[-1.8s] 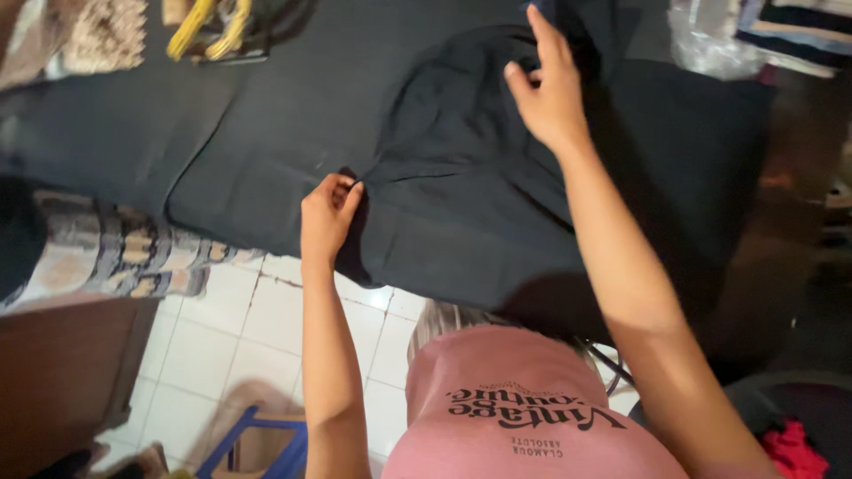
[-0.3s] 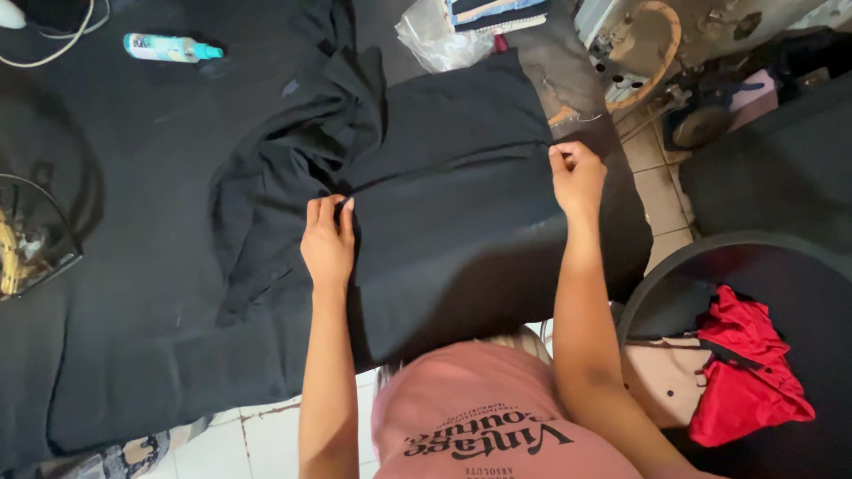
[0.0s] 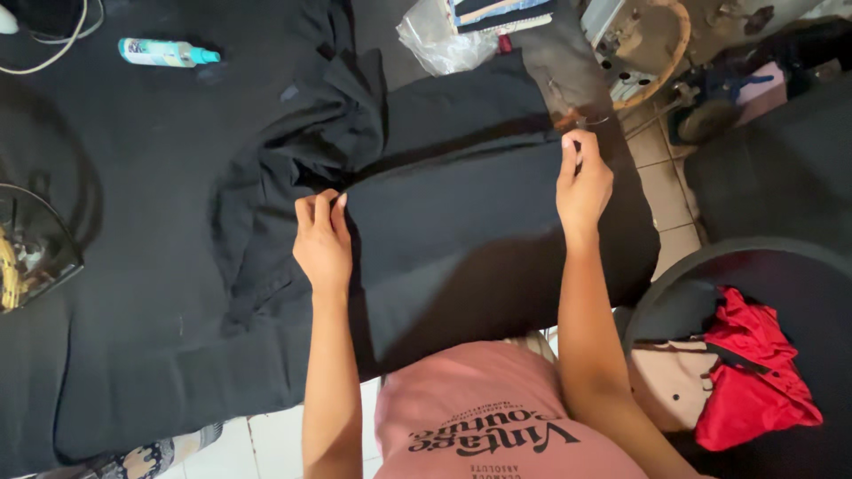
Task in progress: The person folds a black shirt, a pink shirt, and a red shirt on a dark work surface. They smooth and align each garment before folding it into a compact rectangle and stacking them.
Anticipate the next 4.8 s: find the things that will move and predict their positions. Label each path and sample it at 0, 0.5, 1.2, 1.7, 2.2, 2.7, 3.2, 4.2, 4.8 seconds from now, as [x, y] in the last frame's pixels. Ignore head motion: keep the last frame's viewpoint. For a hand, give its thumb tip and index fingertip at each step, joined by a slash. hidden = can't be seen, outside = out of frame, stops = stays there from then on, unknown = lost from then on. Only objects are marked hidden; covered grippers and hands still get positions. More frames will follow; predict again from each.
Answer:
black long-sleeved shirt: [379, 176] [377, 175] [371, 181] [351, 184] [345, 197] [341, 198] [345, 183] [332, 191] [361, 179]
left hand: [342, 199]/[335, 196] [349, 201]/[341, 197] [321, 222]/[310, 208] [188, 352]/[192, 339] [207, 341]/[209, 347] [208, 346]/[199, 347] [279, 286]/[225, 277] [301, 278]/[229, 276] [266, 286]/[212, 282]
right hand: [566, 142]/[568, 141] [565, 144]/[565, 143] [466, 178]/[476, 137] [376, 221]/[367, 175] [337, 265]/[318, 235] [329, 287]/[307, 246] [319, 311]/[293, 282] [265, 95]/[226, 77] [455, 177]/[442, 153]

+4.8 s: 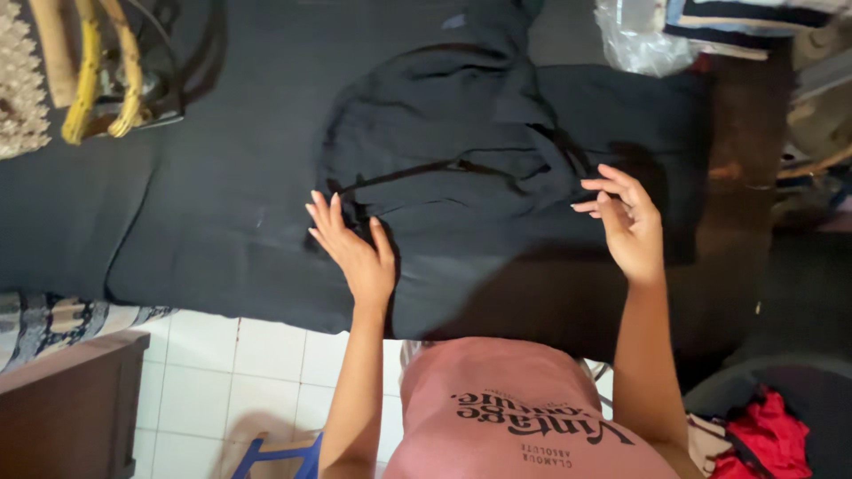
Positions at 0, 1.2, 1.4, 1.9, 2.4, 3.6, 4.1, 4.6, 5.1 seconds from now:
black long-sleeved shirt: [506, 160] [527, 170] [531, 163] [529, 157] [509, 162] [514, 159] [514, 159] [514, 159] [502, 157]
left hand: [374, 220]/[333, 195] [379, 230]/[390, 203] [373, 229]/[385, 199] [385, 224]/[407, 181] [398, 226]/[420, 193] [416, 214]/[407, 181] [411, 209]/[403, 180] [468, 104]/[478, 79] [467, 99]/[467, 81]
right hand: [601, 196]/[600, 169] [663, 217]/[677, 227] [662, 211]/[678, 212] [699, 184]/[702, 197] [701, 214]/[708, 204] [603, 203]/[622, 176] [598, 201]/[623, 172] [610, 115]/[615, 80] [630, 107]/[637, 98]

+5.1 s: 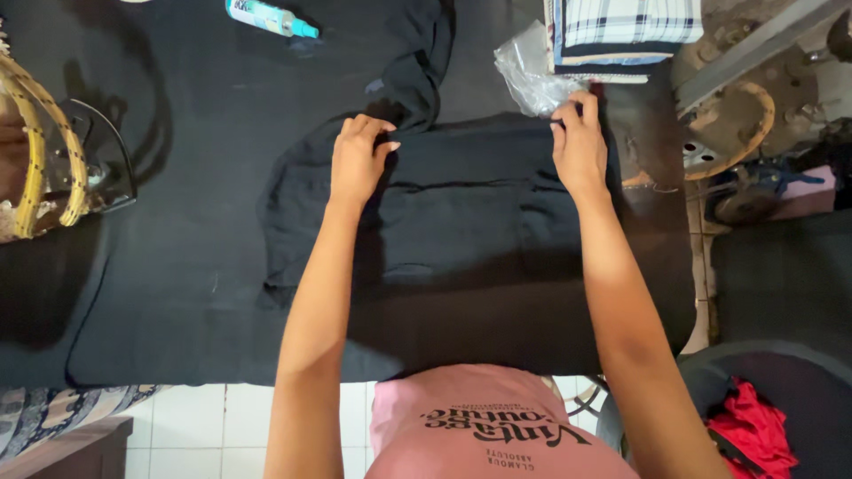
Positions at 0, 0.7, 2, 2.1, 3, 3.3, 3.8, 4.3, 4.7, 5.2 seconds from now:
black long-sleeved shirt: [437, 197] [450, 232] [445, 231] [448, 230] [424, 226] [428, 227] [432, 224] [444, 224] [437, 218] [449, 220]
left hand: [395, 145]/[391, 128] [411, 247]/[409, 235] [297, 251]/[293, 241] [260, 243]/[246, 228] [261, 249]/[265, 225] [299, 215]/[298, 191] [285, 232]/[274, 205] [270, 237]/[268, 209] [276, 228]/[274, 203] [363, 218]/[360, 190]
right hand: [556, 127]/[560, 119] [599, 237]/[605, 229] [469, 236]/[478, 191] [435, 245]/[434, 200] [388, 264]/[387, 254] [371, 263]/[359, 245] [366, 268]/[364, 244] [426, 268]/[412, 251] [398, 261]/[396, 227] [537, 250]/[535, 203]

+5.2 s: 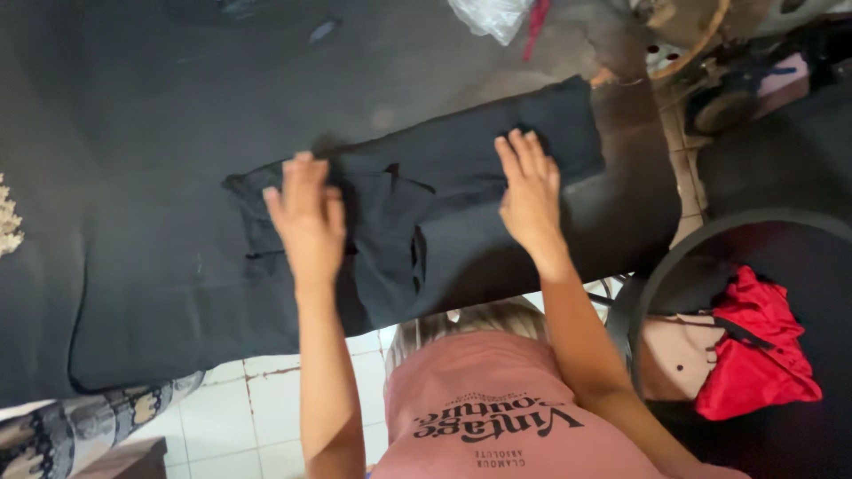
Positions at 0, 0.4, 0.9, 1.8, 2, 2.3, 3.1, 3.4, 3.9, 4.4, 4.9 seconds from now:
black long-sleeved shirt: [419, 180] [419, 180] [419, 180] [410, 185] [415, 176] [416, 176] [404, 175] [404, 175] [404, 175] [404, 175] [387, 173]
left hand: [331, 194]/[321, 164] [415, 209]/[424, 178] [415, 205]/[425, 187] [434, 205]/[420, 186] [420, 158]/[416, 138] [418, 136]/[406, 131] [442, 164]/[423, 123] [440, 162]/[419, 121] [376, 247]/[340, 221] [290, 278]/[285, 230] [291, 239]/[278, 207]
right hand: [514, 191]/[503, 142] [560, 179]/[547, 145] [580, 174]/[565, 150] [525, 126]/[522, 105] [528, 126]/[541, 108] [554, 94]/[563, 93] [515, 127]/[538, 93] [509, 134]/[527, 100] [503, 132]/[513, 103] [341, 202]/[339, 154] [392, 187]/[385, 171]

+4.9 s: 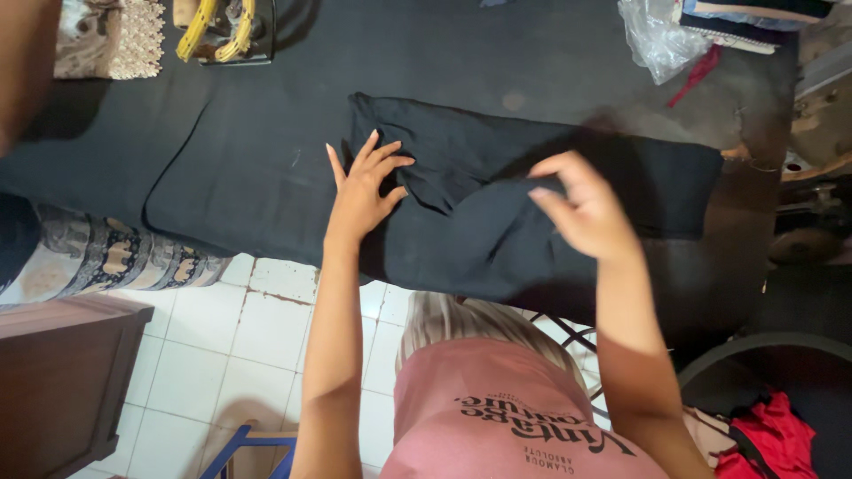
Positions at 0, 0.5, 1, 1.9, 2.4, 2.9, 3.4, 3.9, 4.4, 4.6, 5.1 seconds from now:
black long-sleeved shirt: [530, 180] [550, 175] [537, 181] [550, 204] [550, 204] [550, 204] [550, 204] [552, 204] [584, 206] [586, 206] [561, 203]
left hand: [405, 195]/[411, 162] [409, 142]/[403, 139] [389, 141]/[391, 138] [531, 179]/[534, 142] [538, 178]/[538, 136] [623, 240]/[654, 205] [635, 243]/[644, 217] [708, 195]/[707, 180] [726, 189]/[719, 178] [726, 190]/[722, 182] [711, 196]/[711, 186]
right hand: [534, 195]/[535, 178] [776, 137]/[796, 123] [752, 200]/[758, 178] [668, 197]/[689, 171] [664, 195]/[694, 168] [654, 260]/[718, 214] [693, 250]/[719, 218] [698, 254]/[732, 225] [695, 247]/[720, 220] [696, 251]/[720, 223] [682, 258]/[721, 235]

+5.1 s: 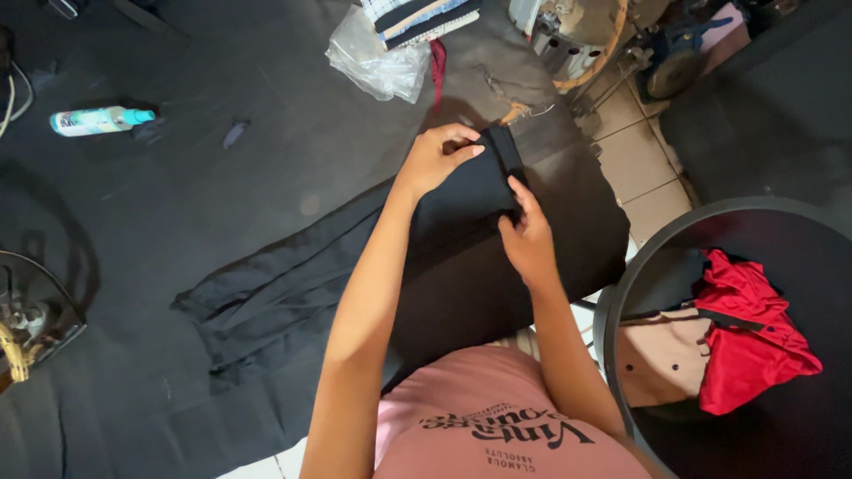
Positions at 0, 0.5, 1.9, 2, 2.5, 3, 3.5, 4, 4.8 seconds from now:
left hand: [479, 150]/[475, 140] [476, 164]/[474, 133] [471, 229]/[475, 185] [466, 230]/[474, 185] [479, 220]/[475, 183] [501, 234]/[481, 189] [495, 223]/[480, 191] [473, 226]/[484, 197] [477, 239]/[483, 215]
right hand: [499, 218]/[509, 177] [534, 193]/[535, 173] [504, 209]/[512, 200] [503, 210]/[512, 198] [494, 211]/[502, 191] [502, 213]/[511, 179] [509, 204]/[510, 185] [512, 213]/[512, 184] [474, 191]/[478, 159]

